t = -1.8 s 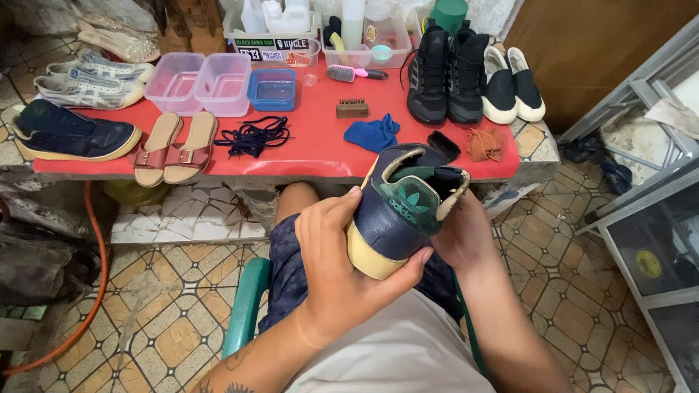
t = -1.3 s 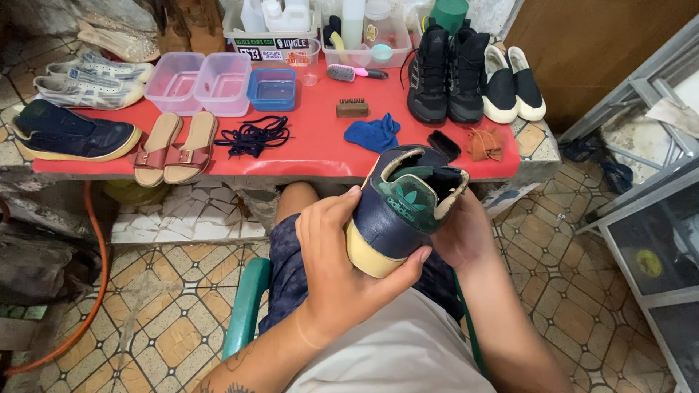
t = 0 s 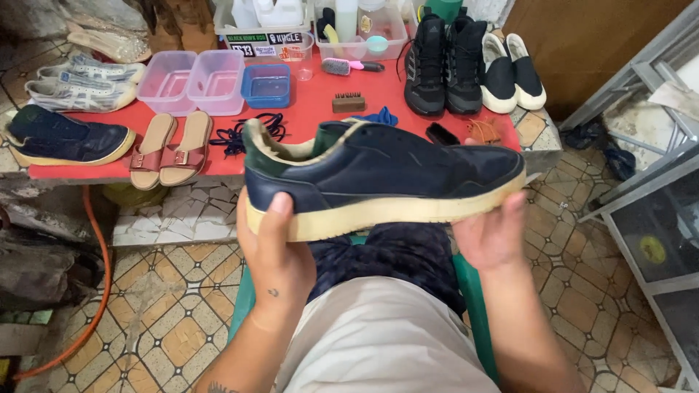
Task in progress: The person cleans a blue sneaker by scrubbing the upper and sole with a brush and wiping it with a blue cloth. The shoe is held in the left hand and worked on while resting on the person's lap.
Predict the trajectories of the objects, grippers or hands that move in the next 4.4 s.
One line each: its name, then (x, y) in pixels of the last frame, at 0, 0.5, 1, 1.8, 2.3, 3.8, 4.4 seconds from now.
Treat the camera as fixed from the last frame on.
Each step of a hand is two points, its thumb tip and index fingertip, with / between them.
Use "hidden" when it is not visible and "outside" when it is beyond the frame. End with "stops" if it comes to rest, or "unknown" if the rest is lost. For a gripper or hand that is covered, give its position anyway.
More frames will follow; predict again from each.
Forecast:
navy blue sneaker with cream sole: (377, 180) (365, 181) (338, 188) (328, 179) (332, 172) (325, 134) (325, 139)
left hand: (282, 191)/(275, 176) (269, 171)/(269, 160) (355, 222)/(341, 200) (345, 204)/(329, 184) (326, 176)/(338, 169) (337, 156)/(334, 162) (332, 166)/(332, 166)
right hand: (526, 190)/(488, 145) (456, 205)/(465, 164) (438, 217)/(444, 171) (444, 211)/(424, 169) (385, 217)/(370, 207) (442, 158)/(459, 147) (356, 115)/(354, 94)

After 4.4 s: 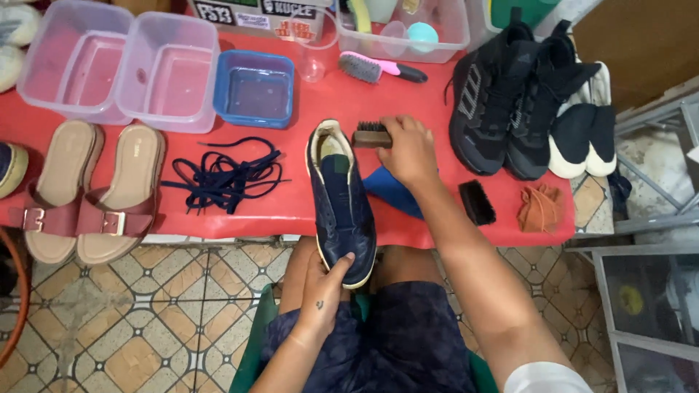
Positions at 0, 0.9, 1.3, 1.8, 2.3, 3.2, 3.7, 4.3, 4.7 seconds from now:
brown wooden scrub brush: (374, 135) (441, 208) (423, 197) (348, 101) (243, 68) (219, 7) (311, 83) (371, 266) (365, 274)
left hand: (349, 254)/(347, 245) (350, 242)/(344, 242) (350, 234)/(344, 237) (340, 247)/(344, 243) (342, 246)/(341, 249) (337, 245)/(338, 252) (309, 240)/(330, 223) (331, 244)/(347, 247) (334, 244)/(353, 247)
right hand: (380, 150)/(382, 119) (482, 204)/(438, 192) (452, 183)/(418, 180) (360, 78)/(351, 50) (249, 87)/(241, 60) (231, 28)/outside (317, 89)/(334, 47) (370, 275)/(366, 246) (349, 286)/(354, 256)

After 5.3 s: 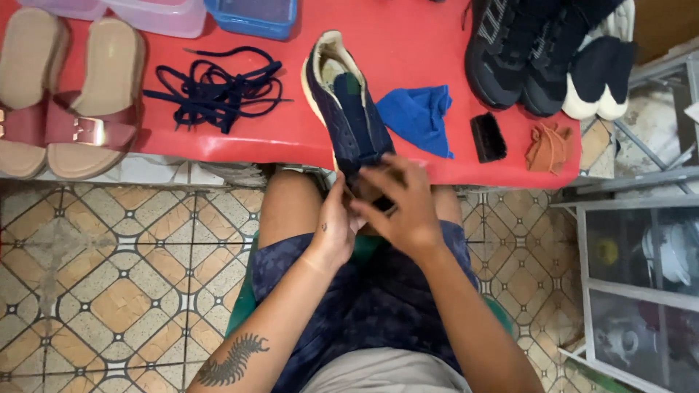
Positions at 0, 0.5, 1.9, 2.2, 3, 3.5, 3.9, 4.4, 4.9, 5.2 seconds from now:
brown wooden scrub brush: (377, 183) (382, 182) (397, 185) (396, 181) (411, 179) (409, 190) (413, 176) (383, 174) (378, 173) (386, 169)
left hand: (344, 165)/(365, 169) (341, 177)/(363, 184) (341, 171)/(364, 176) (342, 173)/(362, 179) stops
right hand: (354, 203)/(363, 168) (360, 199)/(366, 169) (370, 203)/(390, 167) (369, 201)/(389, 160) (388, 201)/(412, 154) (387, 216)/(403, 163) (389, 198)/(413, 153) (357, 191)/(384, 154) (351, 199)/(375, 154) (361, 192)/(385, 149)

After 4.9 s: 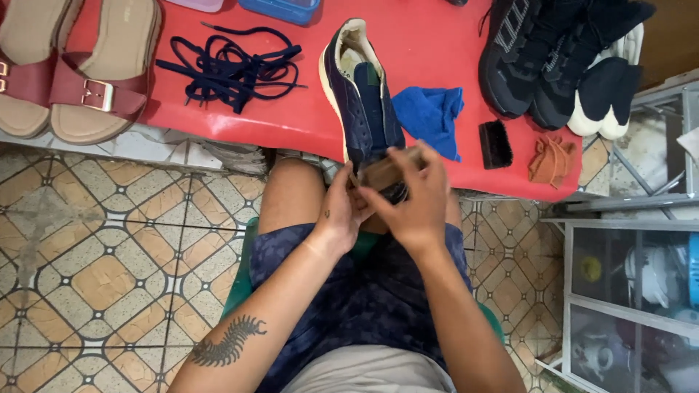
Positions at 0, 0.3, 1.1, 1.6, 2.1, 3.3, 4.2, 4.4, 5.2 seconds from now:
brown wooden scrub brush: (391, 168) (400, 165) (411, 182) (415, 180) (418, 158) (410, 158) (416, 160) (410, 167) (420, 158)
right hand: (361, 192)/(391, 149) (372, 186)/(401, 145) (383, 203)/(409, 164) (385, 196)/(411, 162) (385, 174)/(417, 136) (379, 182)/(407, 137) (387, 178)/(418, 141) (381, 187)/(409, 148) (396, 186)/(413, 141)

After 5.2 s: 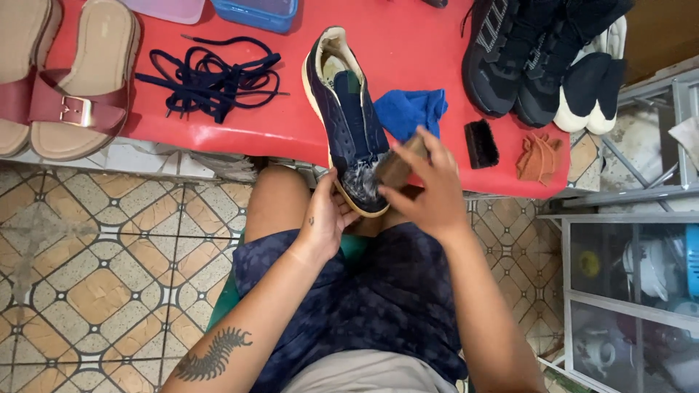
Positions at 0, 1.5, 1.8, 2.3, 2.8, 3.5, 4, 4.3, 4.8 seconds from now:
brown wooden scrub brush: (400, 162) (399, 176) (414, 149) (412, 153) (412, 166) (401, 176) (384, 194) (392, 189) (396, 184)
left hand: (333, 167)/(353, 174) (332, 168)/(351, 176) (333, 167)/(353, 176) (333, 166)/(355, 176) (326, 174)/(351, 177) (329, 168)/(356, 173) (330, 168)/(355, 175) (331, 166)/(356, 173) (301, 156)/(297, 165)
right hand: (378, 190)/(392, 145) (379, 200)/(390, 161) (388, 168)/(412, 129) (382, 173)/(408, 135) (385, 186)/(410, 151) (379, 201)/(399, 158) (364, 218)/(379, 173) (370, 209)/(390, 167) (370, 204)/(392, 164)

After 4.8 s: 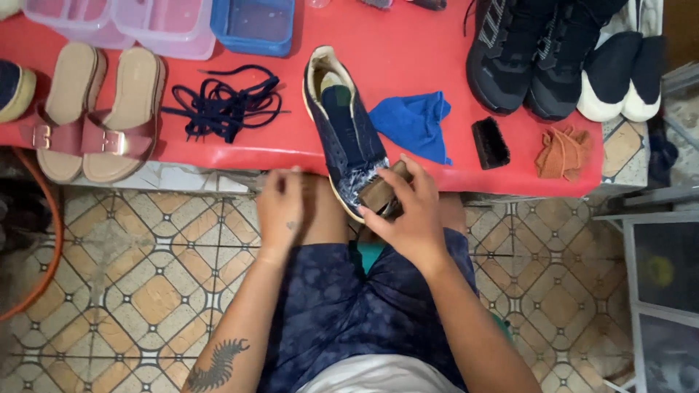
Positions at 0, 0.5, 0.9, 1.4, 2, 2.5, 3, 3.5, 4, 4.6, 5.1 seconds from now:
brown wooden scrub brush: (384, 188) (393, 183) (394, 171) (370, 186) (377, 178) (392, 191) (397, 192) (393, 197) (442, 157) (461, 142) (459, 132)
left hand: (297, 166)/(298, 175) (271, 173)/(271, 196) (322, 196)/(318, 190) (360, 211)/(356, 201) (372, 213)/(364, 199) (362, 202)/(363, 196) (373, 205)/(366, 197) (359, 199)/(356, 201) (350, 197)/(354, 197) stops
right hand: (360, 208)/(379, 168) (368, 205)/(386, 165) (372, 193)/(387, 156) (348, 206)/(367, 167) (352, 200)/(371, 161) (374, 214)/(390, 174) (381, 212)/(396, 174) (373, 223)/(385, 179) (455, 161)/(456, 143) (480, 164)/(478, 159) (460, 167)/(465, 158)

